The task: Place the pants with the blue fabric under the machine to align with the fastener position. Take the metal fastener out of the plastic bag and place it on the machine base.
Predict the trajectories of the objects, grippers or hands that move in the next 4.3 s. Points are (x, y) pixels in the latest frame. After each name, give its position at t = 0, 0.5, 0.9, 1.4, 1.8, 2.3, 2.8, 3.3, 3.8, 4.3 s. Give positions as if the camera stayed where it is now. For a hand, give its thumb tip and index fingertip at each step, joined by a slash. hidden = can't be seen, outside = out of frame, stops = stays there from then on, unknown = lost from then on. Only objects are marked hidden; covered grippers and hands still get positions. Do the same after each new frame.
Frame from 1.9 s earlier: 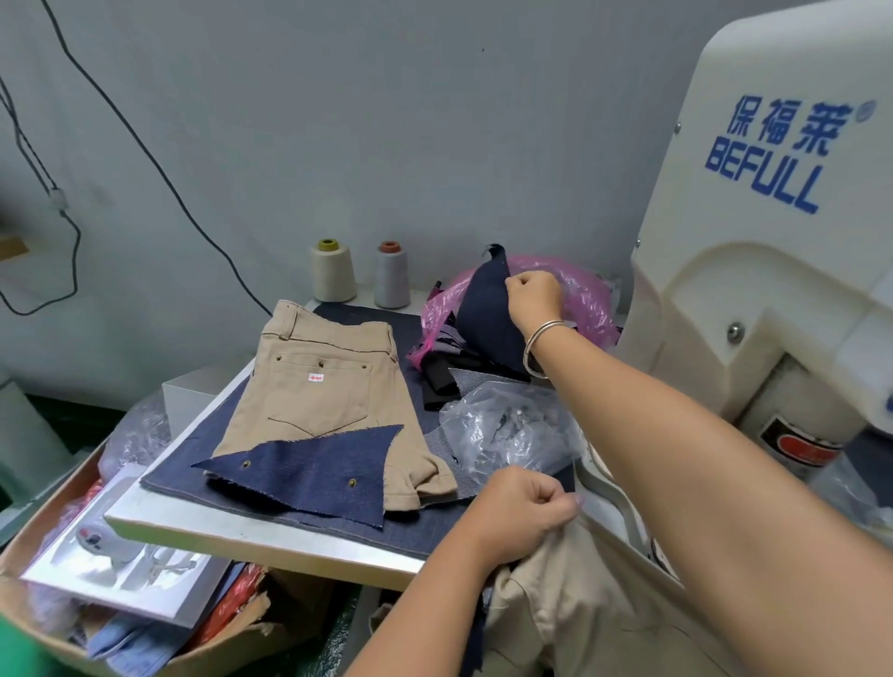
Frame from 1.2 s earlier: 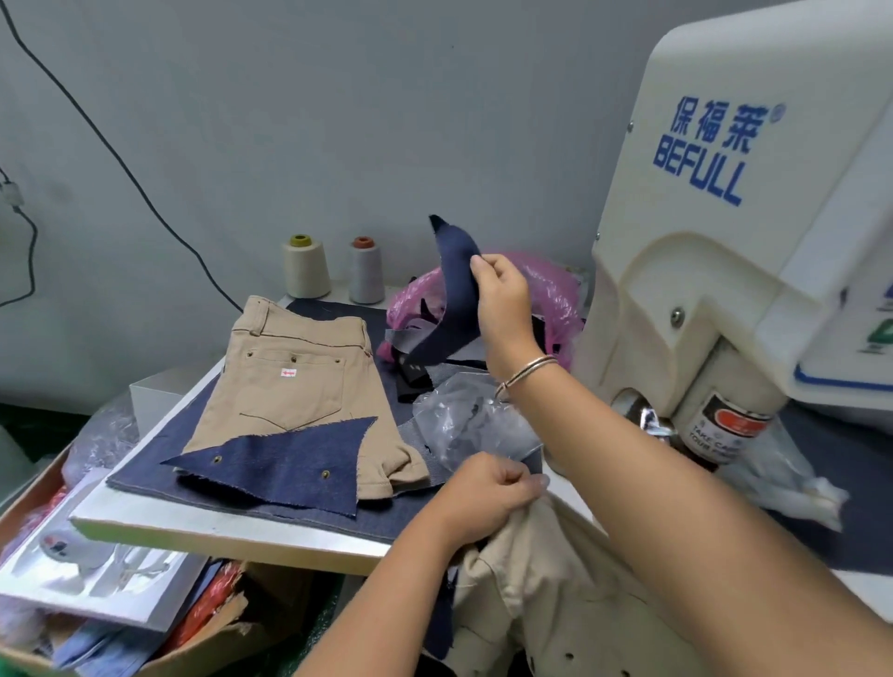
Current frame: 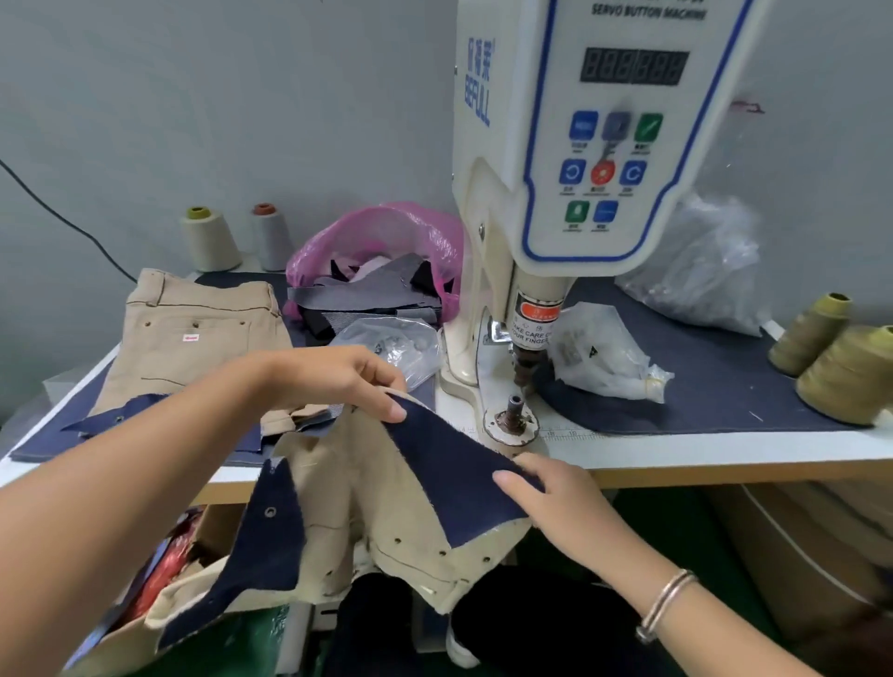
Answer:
navy triangular fabric piece: (452, 472) (479, 469) (490, 428) (477, 424) (477, 423) (477, 423) (524, 439) (520, 452) stops
khaki shorts with navy patches: (366, 510) (420, 513) (449, 512) (445, 503) (444, 503) (445, 503) (481, 512) (471, 508) (466, 510) (463, 507)
left hand: (403, 421)/(387, 421) (419, 420)/(386, 410) (406, 416)/(384, 419) (386, 409)/(378, 413) (380, 403)/(364, 412) (385, 404)/(360, 412) (431, 400)/(426, 412) stops
right hand: (494, 470)/(509, 497) (532, 481)/(575, 508) (542, 403)/(538, 412) (537, 388)/(527, 398) (539, 386)/(529, 392) (538, 385)/(531, 394) (586, 408)/(581, 408) (585, 337)/(585, 337) (591, 336)/(589, 344) (597, 339)/(596, 351)

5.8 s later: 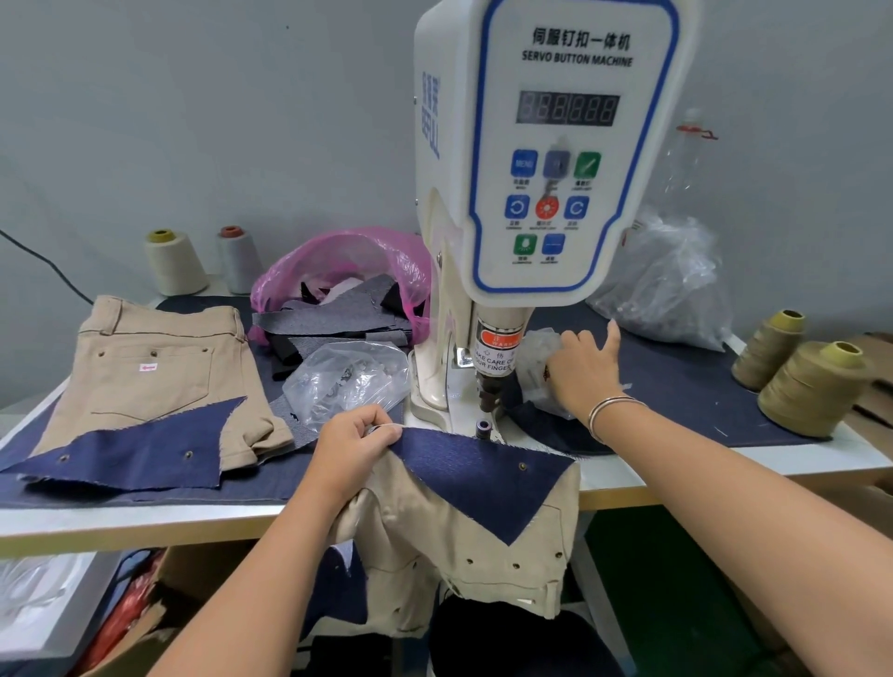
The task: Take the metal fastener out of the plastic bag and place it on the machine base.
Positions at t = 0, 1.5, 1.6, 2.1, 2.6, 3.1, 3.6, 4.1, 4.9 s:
navy triangular fabric piece: (486, 475) (468, 480) (467, 481) (463, 487) (516, 470) hidden hidden hidden hidden
khaki shorts with navy patches: (430, 537) (430, 544) (429, 544) (426, 544) (417, 539) (399, 547) (406, 544) (408, 542) (404, 536)
left hand: (396, 430)/(389, 445) (399, 430)/(394, 444) (399, 429)/(393, 445) (399, 430)/(391, 445) (368, 431)/(373, 411) (377, 422)/(381, 418) (366, 424)/(376, 422) (357, 429)/(367, 425) (387, 430)/(387, 435)
right hand: (564, 370)/(558, 368) (486, 413)/(481, 422) (487, 412)/(477, 421) (491, 412)/(480, 413) (329, 397)/(316, 410) (343, 374)/(338, 371) (335, 374)/(328, 374) (328, 388)/(326, 378) (332, 364)/(336, 361)

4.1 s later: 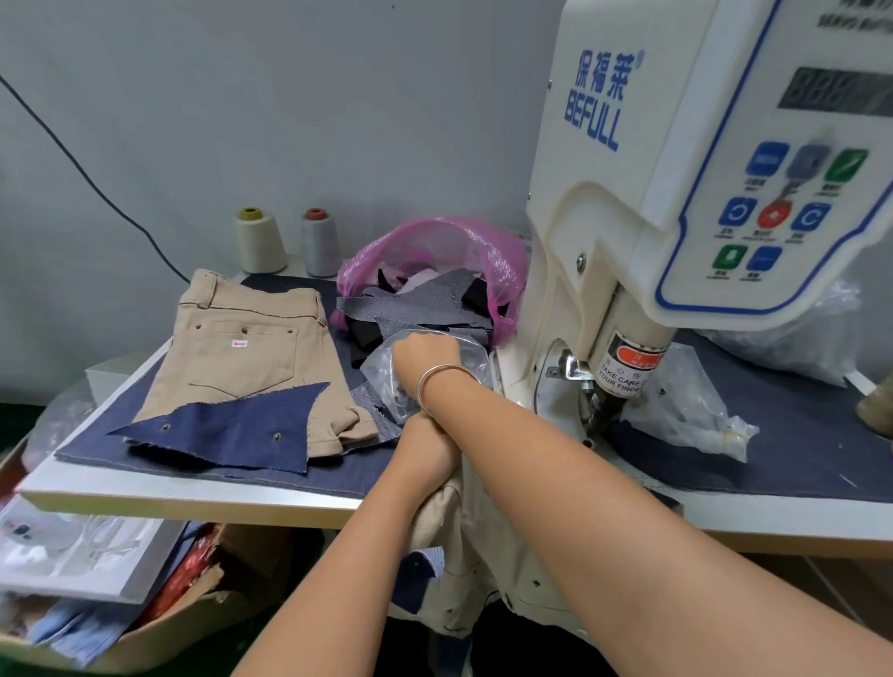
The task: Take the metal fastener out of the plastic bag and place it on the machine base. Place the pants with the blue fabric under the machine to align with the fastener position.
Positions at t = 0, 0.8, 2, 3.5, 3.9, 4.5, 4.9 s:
navy triangular fabric piece: hidden hidden (608, 526) (559, 525) (585, 523) (651, 483) (654, 482)
khaki shorts with navy patches: (481, 551) (490, 550) (472, 550) (479, 551) (502, 556) (566, 537) (573, 550)
small metal fastener: hidden hidden (469, 422) (589, 445) stops
left hand: (435, 427)/(443, 423) (474, 434)/(477, 441) (474, 436)/(494, 432) (495, 444)/(494, 444) (537, 444)/(534, 445) (550, 435)/(544, 446) (545, 434)/(540, 444)
right hand: (407, 381)/(405, 371) (417, 359)/(420, 355) (474, 415)/(459, 410) (594, 507)/(595, 488) (600, 530)/(608, 534) (656, 455)/(660, 465) (653, 450)/(650, 452)

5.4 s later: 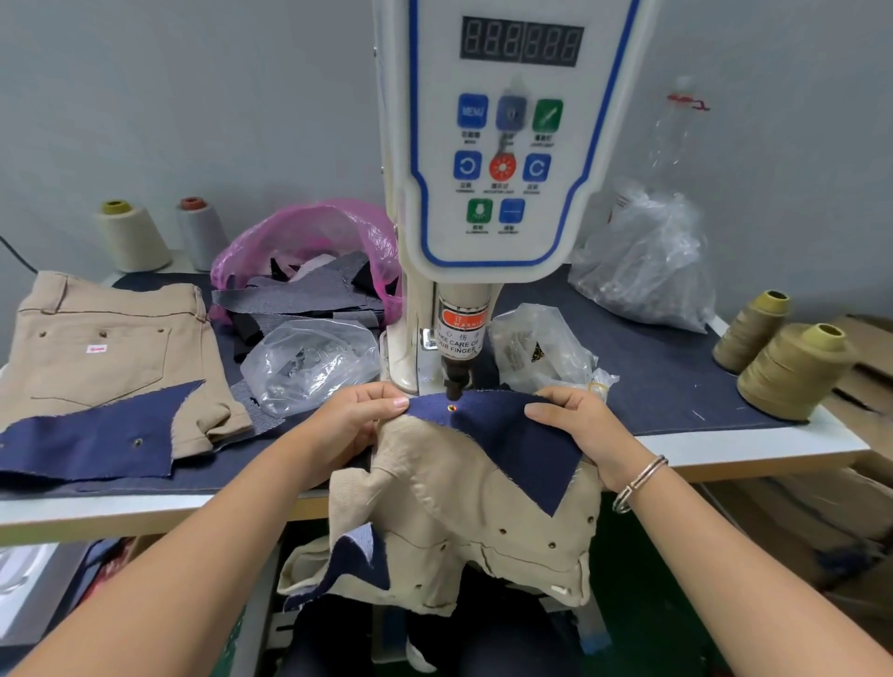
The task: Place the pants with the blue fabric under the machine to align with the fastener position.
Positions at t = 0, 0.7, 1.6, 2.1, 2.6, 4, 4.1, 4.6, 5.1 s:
navy triangular fabric piece: (516, 438) (504, 471) (277, 412) (230, 477) (164, 569) (46, 384) (29, 389) outside outside
khaki shorts with navy patches: (440, 514) (395, 544) (273, 606) (79, 449) outside (16, 340) (18, 333) outside outside
small metal fastener: (452, 408) (445, 433) hidden hidden hidden hidden hidden hidden hidden
left hand: (410, 407)/(407, 416) (448, 423)/(424, 456) (297, 377)/(313, 379) (186, 348)/(195, 359) (136, 323)/(168, 331) (91, 363)/(86, 347) (71, 354)/(84, 343) (139, 328)/(147, 302) unknown
right hand: (518, 405)/(514, 410) (522, 428)/(522, 414) (366, 430)/(347, 473) (241, 203)/(230, 201) (201, 326)/(194, 258) (120, 432)/(132, 364) (136, 438)/(129, 373) (255, 432)/(250, 372) unknown

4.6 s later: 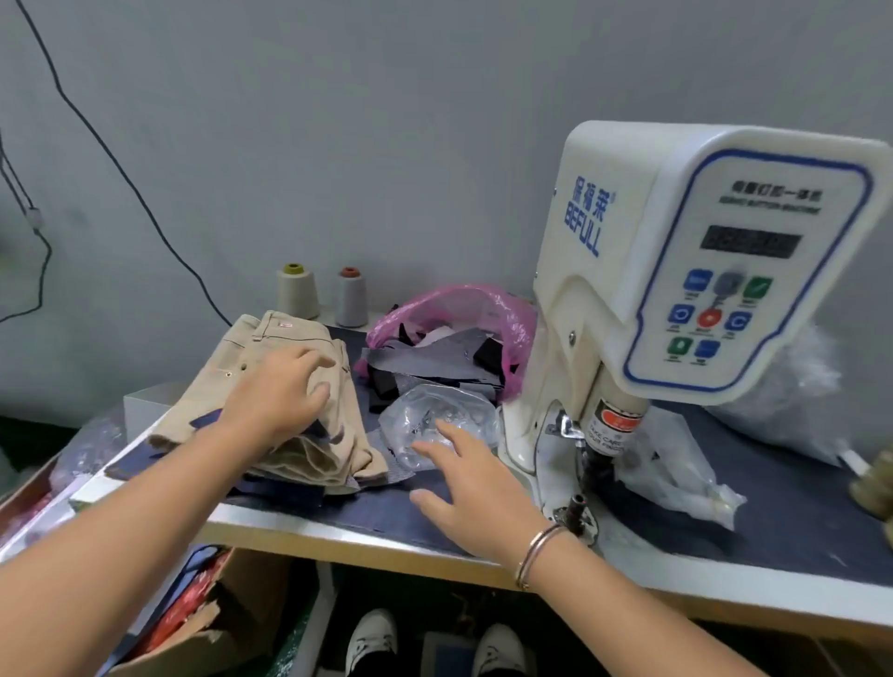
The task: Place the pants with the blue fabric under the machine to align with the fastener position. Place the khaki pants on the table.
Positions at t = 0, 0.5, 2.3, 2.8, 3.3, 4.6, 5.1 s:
navy triangular fabric piece: (209, 420) (270, 440) (270, 440) (270, 440) hidden hidden hidden
khaki shorts with navy patches: (265, 391) (297, 415) (297, 415) (297, 415) hidden hidden hidden
khaki shorts with hang tag: hidden hidden (371, 454) (347, 443) (331, 435) (285, 401) (279, 408)

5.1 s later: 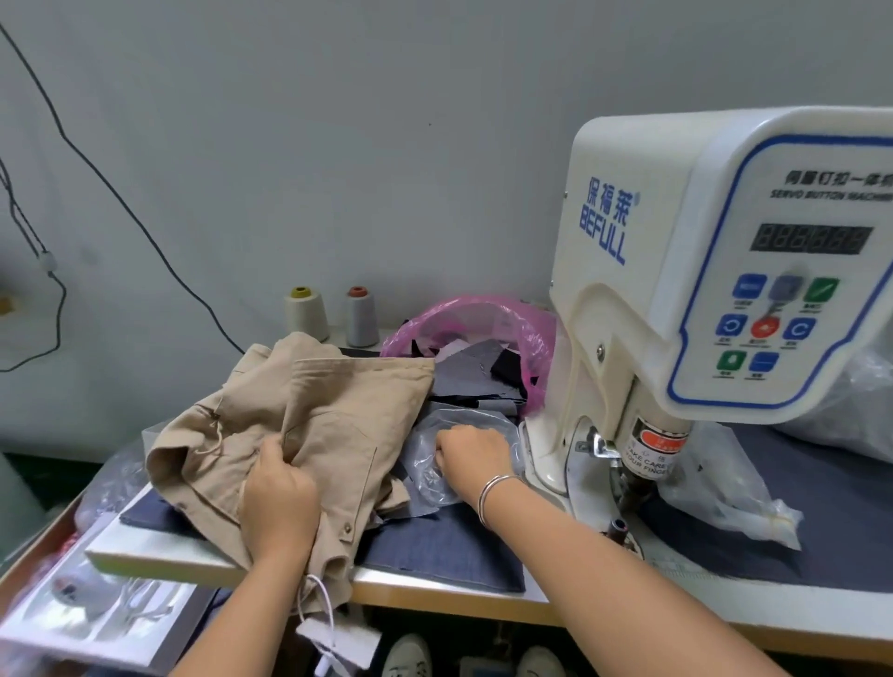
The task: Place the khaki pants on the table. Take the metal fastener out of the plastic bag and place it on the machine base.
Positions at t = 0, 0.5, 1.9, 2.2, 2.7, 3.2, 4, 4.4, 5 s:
khaki shorts with hang tag: (293, 440) (295, 449) (300, 450) (326, 465) stops
left hand: (279, 472)/(282, 439) (251, 454)/(273, 447) (361, 437)/(366, 421) (471, 487)/(468, 484) stops
right hand: (447, 443)/(444, 442) (446, 442)/(446, 443) (622, 520)/(634, 527) (619, 526)/(616, 519) (724, 474)/(701, 470) (698, 474)/(699, 461) (708, 484)/(701, 477) (702, 478)/(702, 468) (706, 473)/(711, 486)

